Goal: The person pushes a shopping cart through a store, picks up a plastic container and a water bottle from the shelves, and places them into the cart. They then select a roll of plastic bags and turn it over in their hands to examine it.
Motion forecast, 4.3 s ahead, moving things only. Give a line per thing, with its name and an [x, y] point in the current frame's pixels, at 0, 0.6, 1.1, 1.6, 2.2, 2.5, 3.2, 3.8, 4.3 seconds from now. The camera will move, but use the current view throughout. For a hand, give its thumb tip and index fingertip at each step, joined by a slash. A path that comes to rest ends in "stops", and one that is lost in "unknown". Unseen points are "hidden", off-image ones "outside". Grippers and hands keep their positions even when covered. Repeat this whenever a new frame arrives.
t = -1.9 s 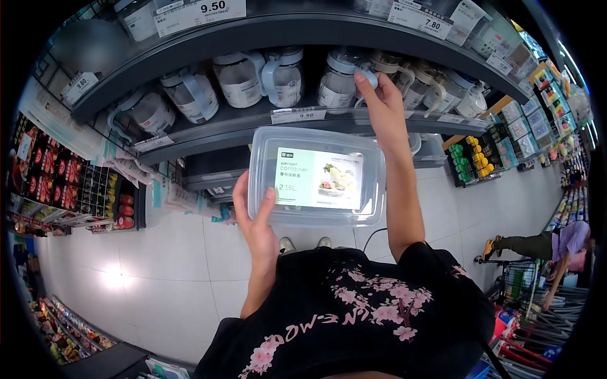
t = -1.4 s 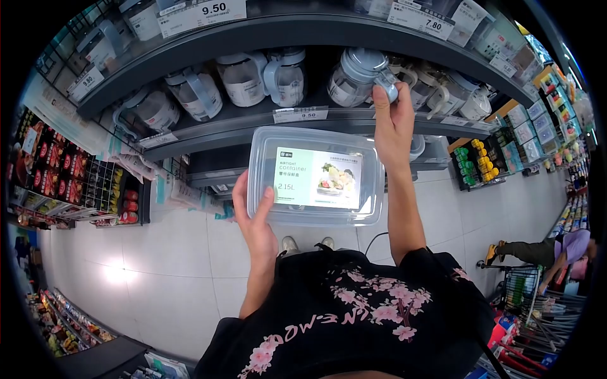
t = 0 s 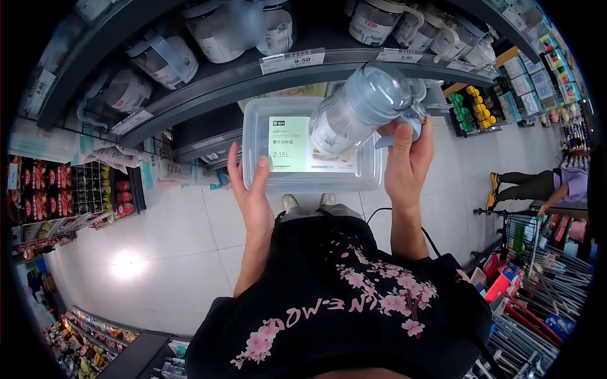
clear plastic food container with green label: [311, 145] [330, 168] [409, 200] [433, 198] [443, 133] [456, 120] [500, 111] [504, 93] [506, 92]
clear bottle with blue lid and handle: [358, 110] [364, 146] [442, 200] [458, 193] [470, 131] [480, 119] [507, 106] [508, 93] [509, 90]
left hand: [264, 160]/[240, 143] [318, 172]/[304, 141] [410, 216]/[420, 191] [434, 211]/[439, 185] [446, 146]/[448, 121] [459, 134]/[460, 112] [502, 119]/[500, 102] [506, 103]/[506, 88] [508, 98]/[506, 83]
right hand: [408, 126]/[398, 106] [402, 153]/[398, 155] [462, 198]/[456, 198] [476, 187]/[468, 188] [485, 123]/[481, 129] [490, 109]/[488, 116] [512, 97]/[508, 101] [514, 85]/[514, 92] [515, 81]/[514, 88]

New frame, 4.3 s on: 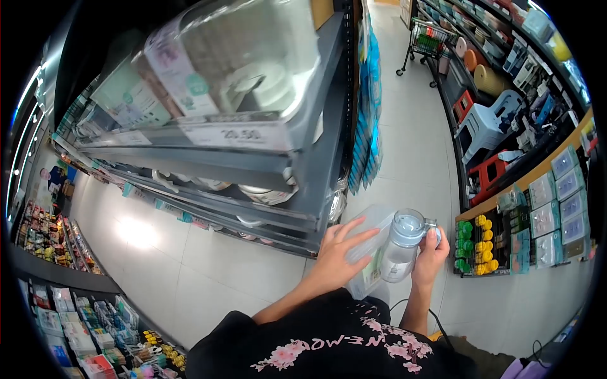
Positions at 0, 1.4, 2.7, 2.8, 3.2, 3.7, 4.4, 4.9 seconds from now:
clear plastic food container with green label: [368, 248] [477, 162] [473, 67] [476, 64] [474, 60] [451, 32] [423, 13] [414, 3]
clear bottle with blue lid and handle: [402, 245] [488, 163] [481, 73] [486, 72] [486, 67] [466, 38] [439, 14] [424, 4]
left hand: [370, 260]/[379, 232] [475, 161]/[466, 142] [469, 64]/[465, 57] [474, 62]/[469, 55] [470, 57]/[465, 52] [447, 30]/[441, 27] [418, 9]/[411, 7] [412, 2]/outside
right hand: [431, 229]/[427, 242] [495, 151]/[496, 159] [485, 70]/[485, 76] [490, 69]/[490, 74] [492, 67]/[491, 69] [472, 37]/[471, 39] [445, 14]/[444, 16] [429, 4]/[428, 5]

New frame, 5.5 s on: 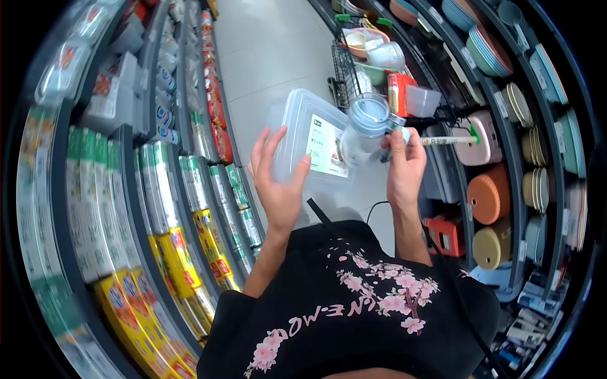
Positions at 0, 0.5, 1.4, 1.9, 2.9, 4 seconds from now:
clear plastic food container with green label: [313, 140] [357, 44] [399, 56] [389, 62] [386, 70] [419, 62]
clear bottle with blue lid and handle: [364, 130] [386, 65] [409, 78] [395, 85] [391, 97] hidden
left hand: [306, 160]/[284, 132] [345, 62]/[338, 38] [391, 67]/[396, 56] [378, 74]/[388, 67] [373, 88]/[385, 90] [381, 104]/[419, 160]
right hand: [398, 132]/[393, 139] [406, 65]/[402, 72] [419, 78]/[415, 86] [407, 86]/[400, 93] [390, 93]/[392, 99] [388, 100]/[416, 172]

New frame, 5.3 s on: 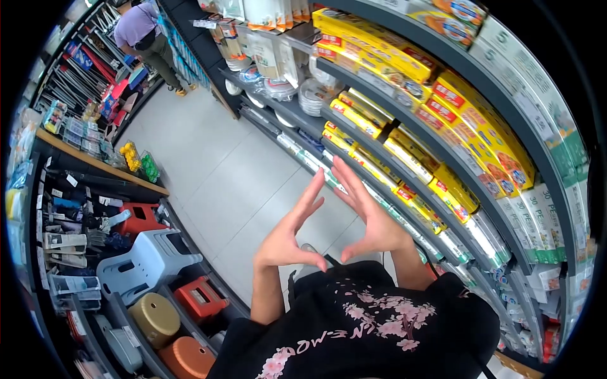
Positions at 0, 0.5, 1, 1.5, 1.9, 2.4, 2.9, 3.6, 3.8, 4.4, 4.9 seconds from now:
right hand: [342, 266]/[343, 161] [306, 182]/[315, 107] [342, 118]/[353, 62] [332, 117]/[364, 67] [287, 127]/[333, 76] [256, 160]/[309, 120] [220, 175]/[233, 123] [261, 211]/[283, 176] [298, 252]/[326, 212] [391, 321]/[452, 279] [412, 303]/[472, 262]

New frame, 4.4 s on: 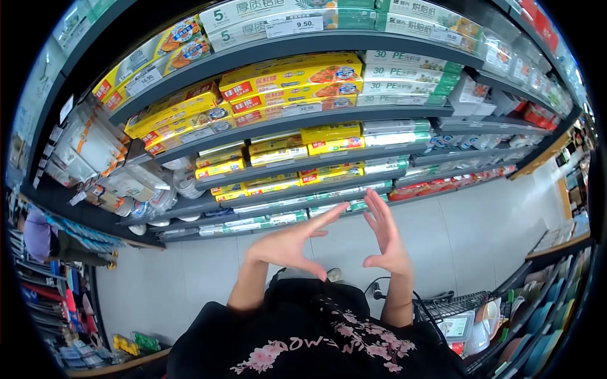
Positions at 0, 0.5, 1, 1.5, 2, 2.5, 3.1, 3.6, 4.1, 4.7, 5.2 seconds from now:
white and green roll of plastic bags: [395, 127] [395, 127] [395, 127] [395, 127] [395, 127] [395, 127] [395, 127] [395, 127] [398, 129] [399, 132] [407, 155]
left hand: [323, 287]/[345, 204] [360, 244]/[370, 168] [383, 138]/[388, 109] [385, 69]/[360, 56] [404, 71]/[365, 57] [402, 86]/[376, 66] [403, 108]/[390, 95] [380, 150]/[372, 147] [377, 128]/[363, 126] [382, 132]/[367, 132] [410, 160]/[393, 151]
right hand: [358, 273]/[371, 195] [356, 245]/[374, 167] [397, 141]/[420, 108] [461, 75]/[469, 74] [467, 75]/[468, 65] [462, 87]/[463, 72] [457, 93]/[461, 79] [459, 118]/[460, 109] [421, 129]/[430, 120] [425, 127]/[433, 124] [439, 150]/[436, 154]

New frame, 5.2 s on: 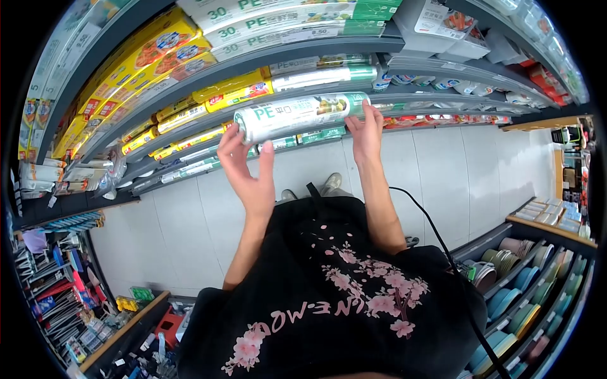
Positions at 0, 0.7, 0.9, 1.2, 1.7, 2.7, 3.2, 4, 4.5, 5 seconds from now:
white and green roll of plastic bags: [303, 116] [244, 175] [216, 190] [187, 202] [168, 217] [171, 229] [176, 221] [176, 220] [174, 224] [173, 227]
left hand: [270, 144]/[242, 133] [219, 215]/[193, 195] [192, 217]/[170, 200] [166, 224]/[138, 211] [144, 247]/[114, 224] [142, 260]/[114, 236] [147, 245]/[116, 228] [144, 243]/[125, 228] [137, 243]/[118, 240] [137, 249]/[122, 244]
right hand: [368, 102]/[370, 104] [337, 135]/[349, 118] [326, 169]/[339, 144] [323, 194]/[332, 162] [315, 220]/[338, 185] [317, 221]/[346, 190] [329, 219]/[359, 178] [365, 245]/[364, 167] [377, 260]/[381, 176] [383, 275]/[382, 188]

